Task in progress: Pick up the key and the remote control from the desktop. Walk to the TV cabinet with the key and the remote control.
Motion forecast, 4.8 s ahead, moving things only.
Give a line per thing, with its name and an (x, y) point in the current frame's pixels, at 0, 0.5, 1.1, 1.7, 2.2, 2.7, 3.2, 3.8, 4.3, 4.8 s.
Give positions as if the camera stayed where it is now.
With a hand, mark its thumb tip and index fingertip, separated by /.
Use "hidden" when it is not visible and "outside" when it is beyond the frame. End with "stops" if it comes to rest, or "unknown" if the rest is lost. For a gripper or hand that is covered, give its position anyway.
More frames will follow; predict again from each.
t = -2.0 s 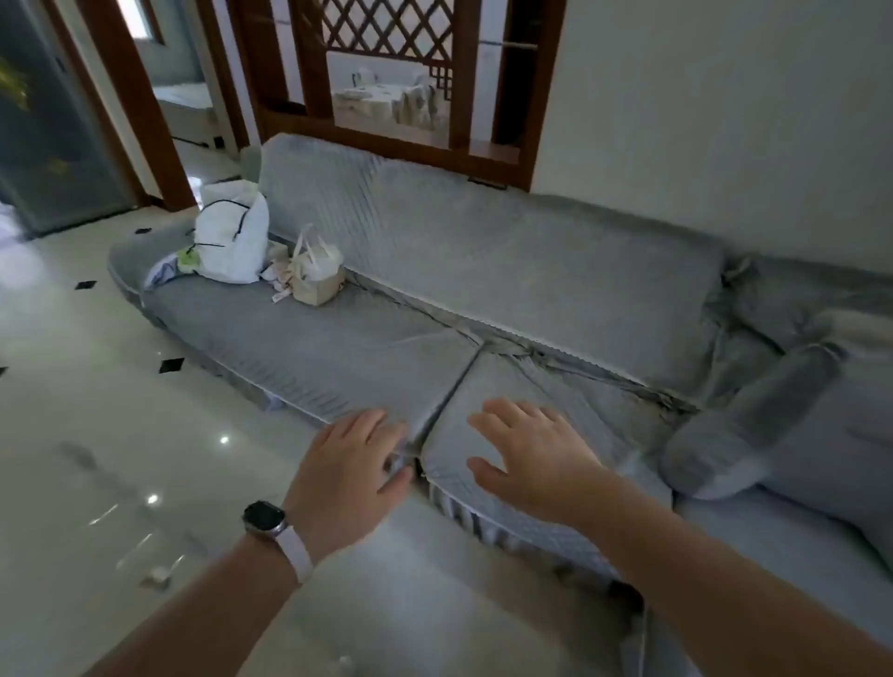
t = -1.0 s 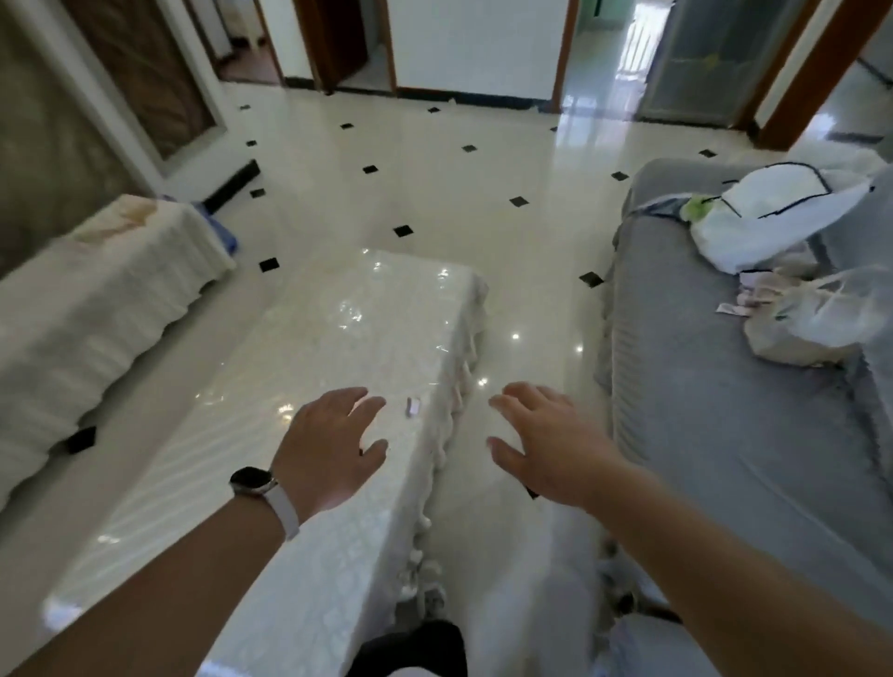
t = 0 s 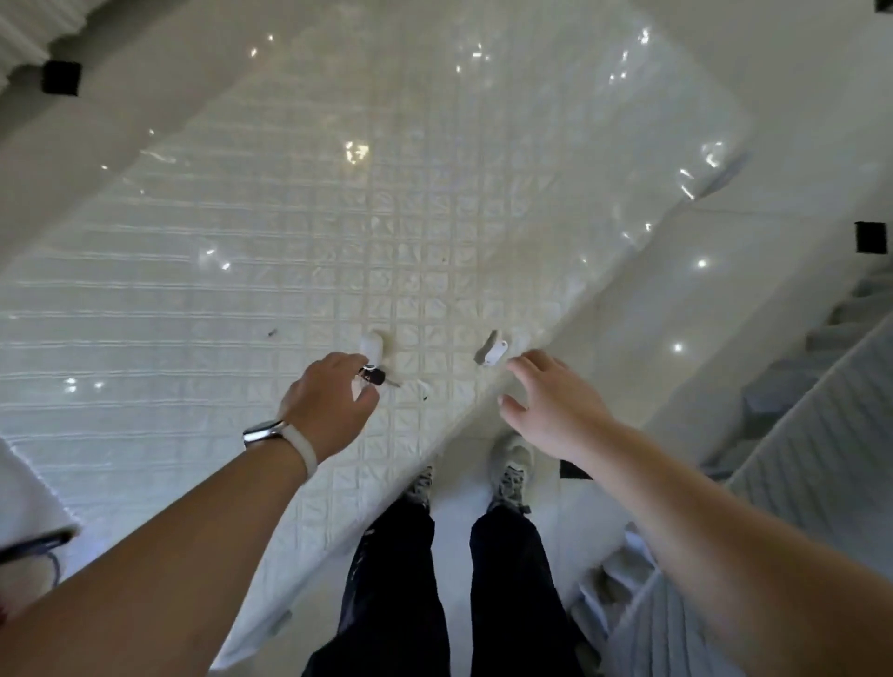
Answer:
black keys with white oval remote fob: (373, 362) (370, 361) (375, 357) (401, 324) (613, 211) outside hidden outside outside outside
small metal key with white tag: (493, 349) (488, 355) (484, 354) (512, 352) (814, 339) outside hidden hidden hidden outside
left hand: (371, 385)/(364, 362) (380, 376)/(358, 362) (377, 356)/(368, 360) (409, 330)/(408, 339) (628, 225)/(621, 236) outside unknown
right hand: (499, 391)/(504, 356) (490, 365)/(479, 341) (486, 356)/(491, 350) (504, 351)/(504, 353) (800, 312)/(799, 340) outside unknown

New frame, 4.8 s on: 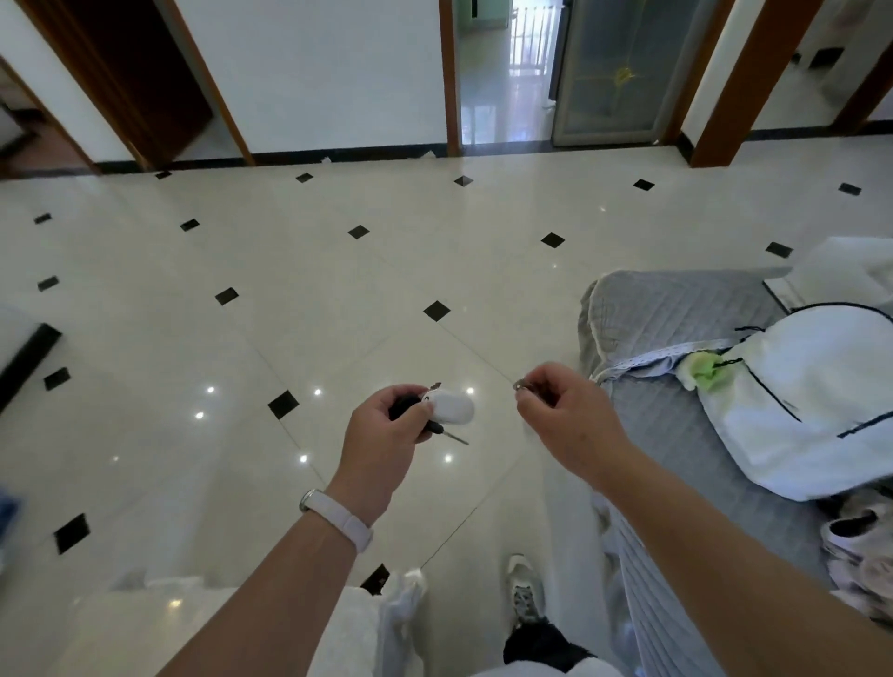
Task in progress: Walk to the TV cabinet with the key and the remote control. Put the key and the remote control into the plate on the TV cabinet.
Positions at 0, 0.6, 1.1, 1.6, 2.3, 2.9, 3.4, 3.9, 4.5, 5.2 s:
black keys with white oval remote fob: (435, 409) (364, 273) (229, 226) (112, 218) outside outside outside outside outside outside
small metal key with white tag: (529, 389) (435, 242) (269, 188) (156, 176) outside outside outside outside outside outside
left hand: (425, 406)/(429, 396) (357, 270)/(356, 265) (223, 223)/(222, 218) (103, 218)/(103, 213) outside outside outside outside outside outside
right hand: (519, 392)/(523, 402) (431, 243)/(433, 249) (267, 194)/(264, 193) (152, 179)/(155, 182) outside outside outside outside outside outside

